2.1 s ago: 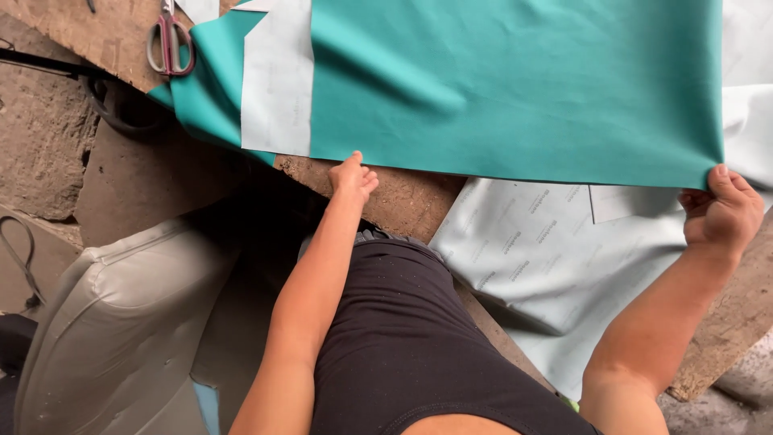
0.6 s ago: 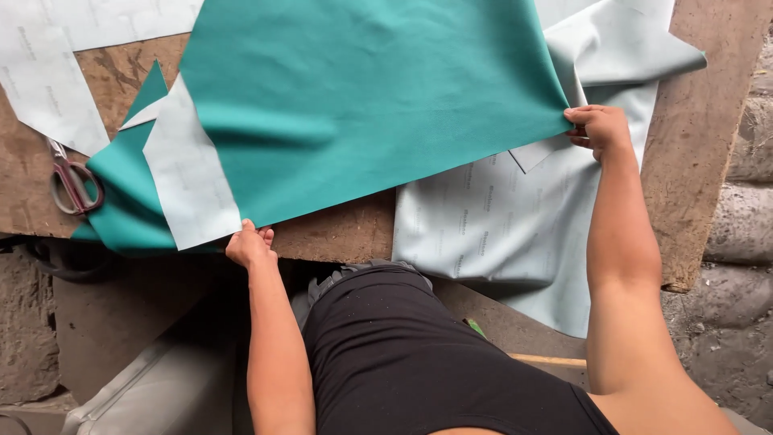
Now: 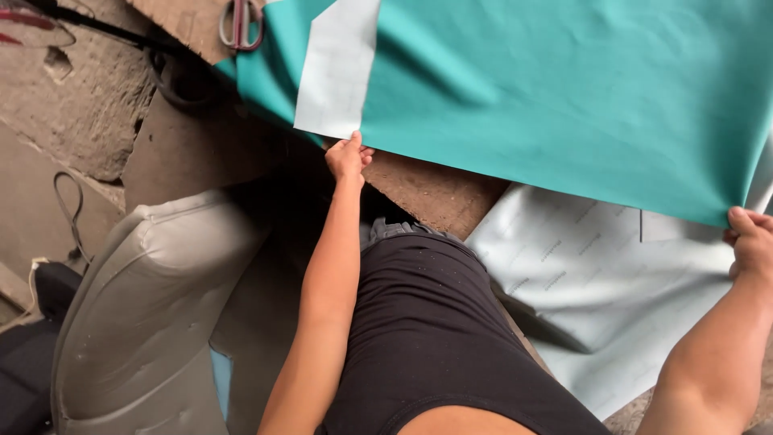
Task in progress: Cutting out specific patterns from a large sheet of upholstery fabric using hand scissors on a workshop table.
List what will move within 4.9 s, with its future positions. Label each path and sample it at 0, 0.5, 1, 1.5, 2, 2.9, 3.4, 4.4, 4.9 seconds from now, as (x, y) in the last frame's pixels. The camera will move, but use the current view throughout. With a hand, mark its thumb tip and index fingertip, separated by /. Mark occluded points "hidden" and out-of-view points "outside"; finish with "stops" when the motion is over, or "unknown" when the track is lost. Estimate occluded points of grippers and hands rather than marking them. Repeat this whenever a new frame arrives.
teal upholstery fabric piece with grey backing: (556, 97) (572, 35) outside (539, 3) (496, 55) (481, 94) (481, 94) (481, 94) (474, 97)
scissors with maroon handles: (242, 18) (242, 18) (242, 18) (242, 18) (242, 18) outside (220, 51) (352, 187) (350, 176)
left hand: (358, 131)/(361, 140) (362, 134)/(361, 153) (367, 142)/(368, 155) (367, 140)/(367, 155) (364, 144)/(368, 157) (267, 33)/(239, 20) (243, 85)/(228, 80) (359, 216)/(362, 207) (357, 207)/(360, 201)
right hand: (734, 205)/(740, 210) (715, 196)/(740, 193) (406, 53)/(419, 16) (377, 68)/(397, 14) (375, 140)/(380, 104) (366, 138)/(383, 104) (374, 131)/(378, 100) (390, 172)/(388, 175) (367, 149)/(374, 165)

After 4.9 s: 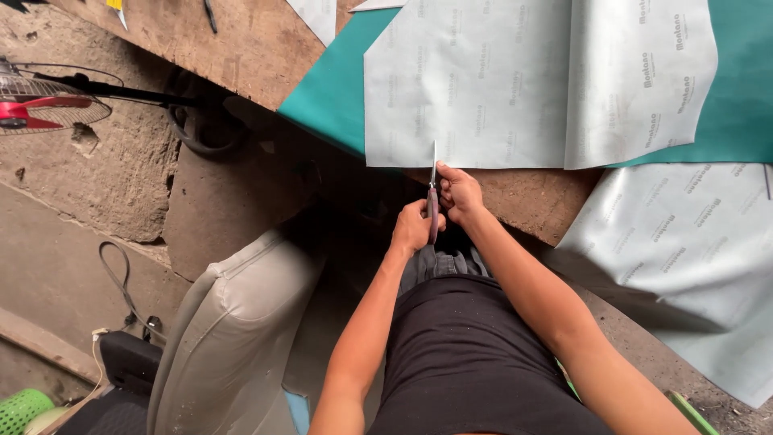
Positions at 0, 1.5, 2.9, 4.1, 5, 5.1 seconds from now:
teal upholstery fabric piece with grey backing: (574, 82) (636, 53) (619, 59) (661, 21) (666, 19) (668, 12)
scissors with maroon handles: (434, 193) (438, 151) (439, 149) (437, 102) (441, 73) (441, 66)
left hand: (445, 223)/(443, 216) (453, 175)/(440, 183) (456, 177)/(445, 179) (449, 142)/(447, 146) (449, 116)/(449, 122) (449, 112)/(450, 117)

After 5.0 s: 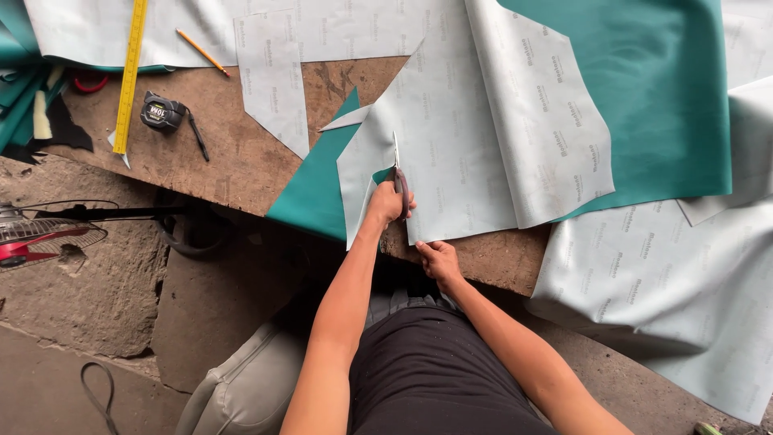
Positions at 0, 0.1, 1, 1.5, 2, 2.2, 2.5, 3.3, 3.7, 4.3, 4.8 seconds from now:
teal upholstery fabric piece with grey backing: (556, 115) (555, 110) (558, 106) (561, 108) (564, 109) (563, 108) (559, 104) (531, 67) (534, 62) (525, 11) (530, 9)
scissors with maroon handles: (399, 174) (397, 169) (394, 151) (392, 140) (388, 135) (386, 134) (370, 114) (395, 199) (390, 155) (400, 125) (413, 117)
left hand: (413, 200)/(415, 204) (413, 197)/(414, 200) (407, 175)/(407, 180) (403, 164)/(403, 169) (399, 160)/(399, 165) (398, 159)/(399, 162) (384, 136)/(382, 137) (411, 215)/(399, 211) (406, 176)/(395, 170) (413, 147)/(403, 145) (419, 133)/(413, 127)
right hand: (417, 241)/(418, 249) (417, 241)/(418, 249) (417, 241)/(416, 248) (417, 242)/(416, 249) (417, 242)/(417, 250) (417, 242)/(417, 250) (417, 239)/(421, 250) (402, 98)/(402, 85) (408, 83)/(402, 79) (420, 54)/(393, 50) (427, 49)/(391, 39)

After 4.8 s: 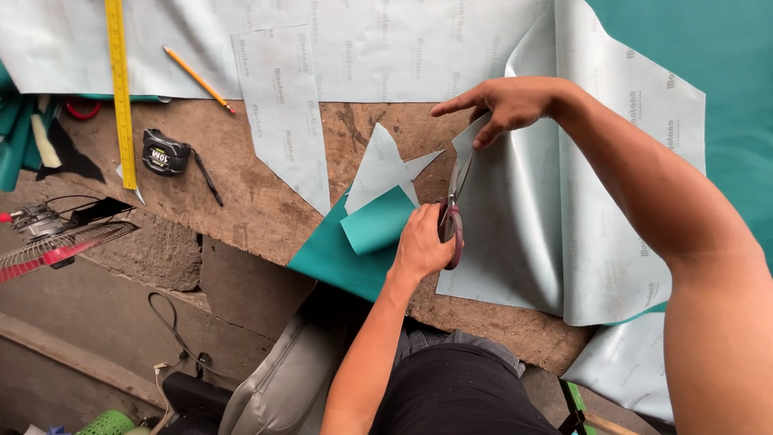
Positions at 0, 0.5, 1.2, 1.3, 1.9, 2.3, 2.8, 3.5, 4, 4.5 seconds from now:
teal upholstery fabric piece with grey backing: (646, 127) (661, 127) (662, 128) (664, 125) (648, 191) (657, 216) (637, 245) (627, 256) (627, 252) (586, 278)
scissors with maroon handles: (452, 205) (451, 201) (450, 191) (450, 187) (339, 221) (348, 212) (309, 191) (324, 189) stops
left hand: (457, 233)/(451, 215) (456, 231)/(452, 214) (457, 218)/(451, 208) (456, 215)/(452, 202) (360, 244)/(345, 232) (358, 247)/(340, 228) (322, 223)/(301, 204) stops
right hand: (480, 149)/(433, 115) (479, 146)/(440, 112) (474, 145)/(431, 114) (471, 148)/(428, 115) (489, 235)/(508, 203) (440, 288)/(459, 256) (493, 381)/(491, 352) (548, 302)/(605, 298) (523, 309)/(557, 301) (505, 345)/(525, 347)

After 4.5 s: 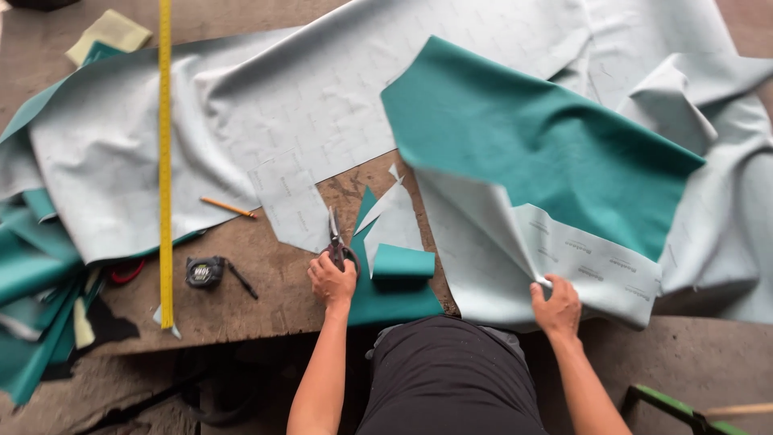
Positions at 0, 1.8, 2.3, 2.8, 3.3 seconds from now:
left hand: (347, 264)/(327, 254) (374, 174)/(372, 170) (448, 74)/(450, 50) unknown

